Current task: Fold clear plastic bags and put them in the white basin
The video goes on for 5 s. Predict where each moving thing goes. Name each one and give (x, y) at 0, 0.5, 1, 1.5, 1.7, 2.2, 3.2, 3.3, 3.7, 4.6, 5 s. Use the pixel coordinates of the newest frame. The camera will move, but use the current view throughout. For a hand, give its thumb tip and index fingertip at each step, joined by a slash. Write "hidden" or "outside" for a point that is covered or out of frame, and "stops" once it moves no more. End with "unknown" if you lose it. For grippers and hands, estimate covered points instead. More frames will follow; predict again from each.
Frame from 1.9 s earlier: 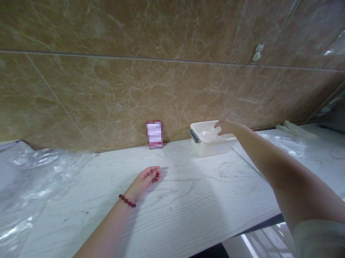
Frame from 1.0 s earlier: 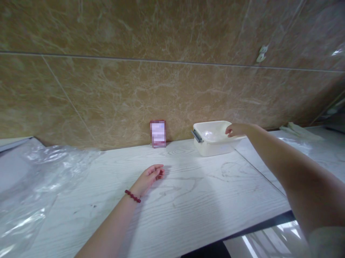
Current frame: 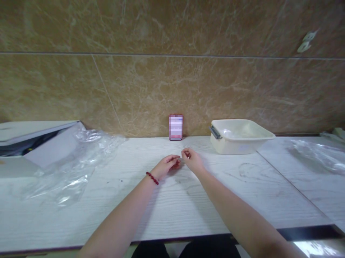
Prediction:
clear plastic bag: (107, 145) (107, 145) (107, 145) (107, 145) (107, 145) (107, 145) (99, 146) (99, 146) (96, 148) (90, 146) (106, 148)
left hand: (178, 160)/(180, 158) (179, 161)/(179, 160) (178, 161)/(180, 160) (170, 161)/(174, 158) (166, 158)/(170, 155) (114, 159)/(115, 148) (81, 135)/(76, 135) (82, 137)/(76, 136) (81, 135)/(76, 137) (81, 120)/(78, 121) (118, 125)/(115, 124)
right hand: (183, 152)/(182, 153) (176, 158)/(175, 158) stops

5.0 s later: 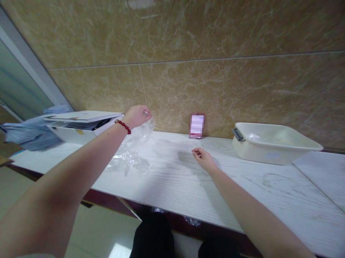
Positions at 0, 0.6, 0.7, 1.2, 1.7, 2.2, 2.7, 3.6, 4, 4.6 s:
clear plastic bag: (137, 136) (179, 145) (179, 146) (182, 150) (174, 157) (190, 160) (194, 153) (199, 128) (197, 145) (196, 168)
left hand: (151, 116)/(149, 115) (176, 125)/(171, 126) (178, 126)/(172, 126) (167, 127)/(163, 127) (160, 142)/(157, 140) (189, 156)/(189, 137) (193, 133)/(190, 133) (185, 116)/(185, 113) (187, 132)/(188, 131) (185, 177)/(188, 177)
right hand: (194, 153)/(192, 152) (188, 162)/(189, 148) (187, 167)/(189, 146) (196, 150)/(195, 152) (196, 154)/(198, 143) (194, 139)/(192, 140) (205, 137)/(202, 131) (211, 111)/(207, 115) (212, 132)/(207, 132) (209, 186)/(203, 179)

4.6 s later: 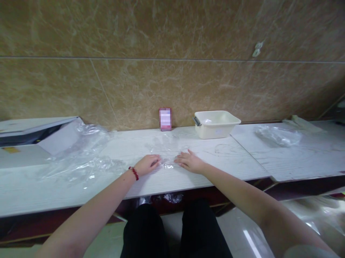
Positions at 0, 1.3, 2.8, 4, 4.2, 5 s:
left hand: (161, 163)/(163, 163) (164, 156)/(160, 146) (149, 143)/(145, 140) (156, 147)/(149, 135) (157, 148)/(154, 138) (156, 145)/(156, 143)

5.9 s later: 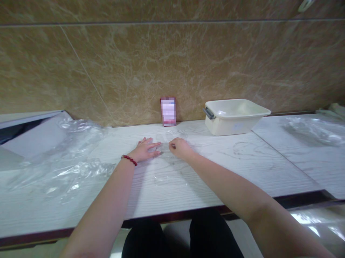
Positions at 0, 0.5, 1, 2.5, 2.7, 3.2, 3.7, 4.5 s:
left hand: (160, 153)/(160, 144) (160, 158)/(159, 143) (159, 159)/(158, 144) (158, 160)/(159, 143) (159, 151)/(159, 143) (159, 156)/(158, 145) (160, 151)/(159, 142) unknown
right hand: (171, 146)/(170, 148) (173, 145)/(172, 149) (175, 145)/(173, 148) (168, 153)/(165, 149) (168, 154)/(165, 149) (169, 154)/(166, 149) (168, 155)/(166, 151) (172, 145)/(171, 140)

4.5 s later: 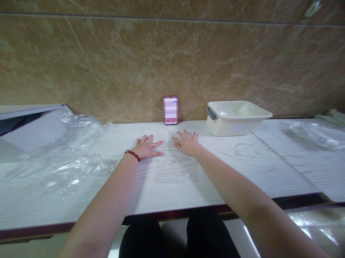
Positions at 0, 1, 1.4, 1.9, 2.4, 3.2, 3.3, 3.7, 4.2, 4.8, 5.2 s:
clear plastic bag: (172, 156) (173, 156) (175, 156) (176, 156) stops
right hand: (174, 144)/(172, 139) (181, 143)/(174, 142) (187, 137)/(181, 135) (202, 143)/(204, 143) (201, 142)/(199, 142) (186, 139)/(185, 141) (187, 139)/(185, 141) (194, 153)/(191, 148) (192, 159)/(188, 150) (192, 160)/(188, 151) (197, 168)/(188, 150)

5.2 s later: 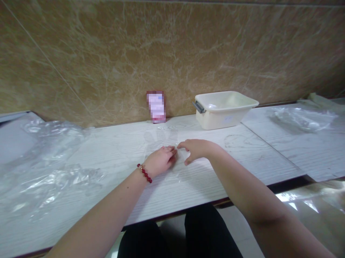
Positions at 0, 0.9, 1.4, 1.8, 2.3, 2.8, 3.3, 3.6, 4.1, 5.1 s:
clear plastic bag: (168, 154) (168, 153) (167, 153) (165, 158) (165, 158) (165, 158) (161, 167) (158, 178) (161, 186) (164, 160)
left hand: (176, 159)/(180, 153) (180, 178)/(179, 151) (177, 177)/(177, 152) (155, 144)/(157, 138) (149, 188)/(154, 179) (151, 185)/(154, 185) (142, 202)/(147, 196) (140, 244)/(142, 210) (137, 229)/(144, 223) (151, 163)/(151, 165)
right hand: (187, 166)/(177, 148) (188, 168)/(178, 148) (185, 161)/(178, 148) (183, 140)/(179, 136) (192, 171)/(188, 171) (191, 193)/(186, 182) (186, 197)/(175, 175) (182, 198)/(173, 195) (189, 221)/(181, 219) (175, 152)/(178, 153)

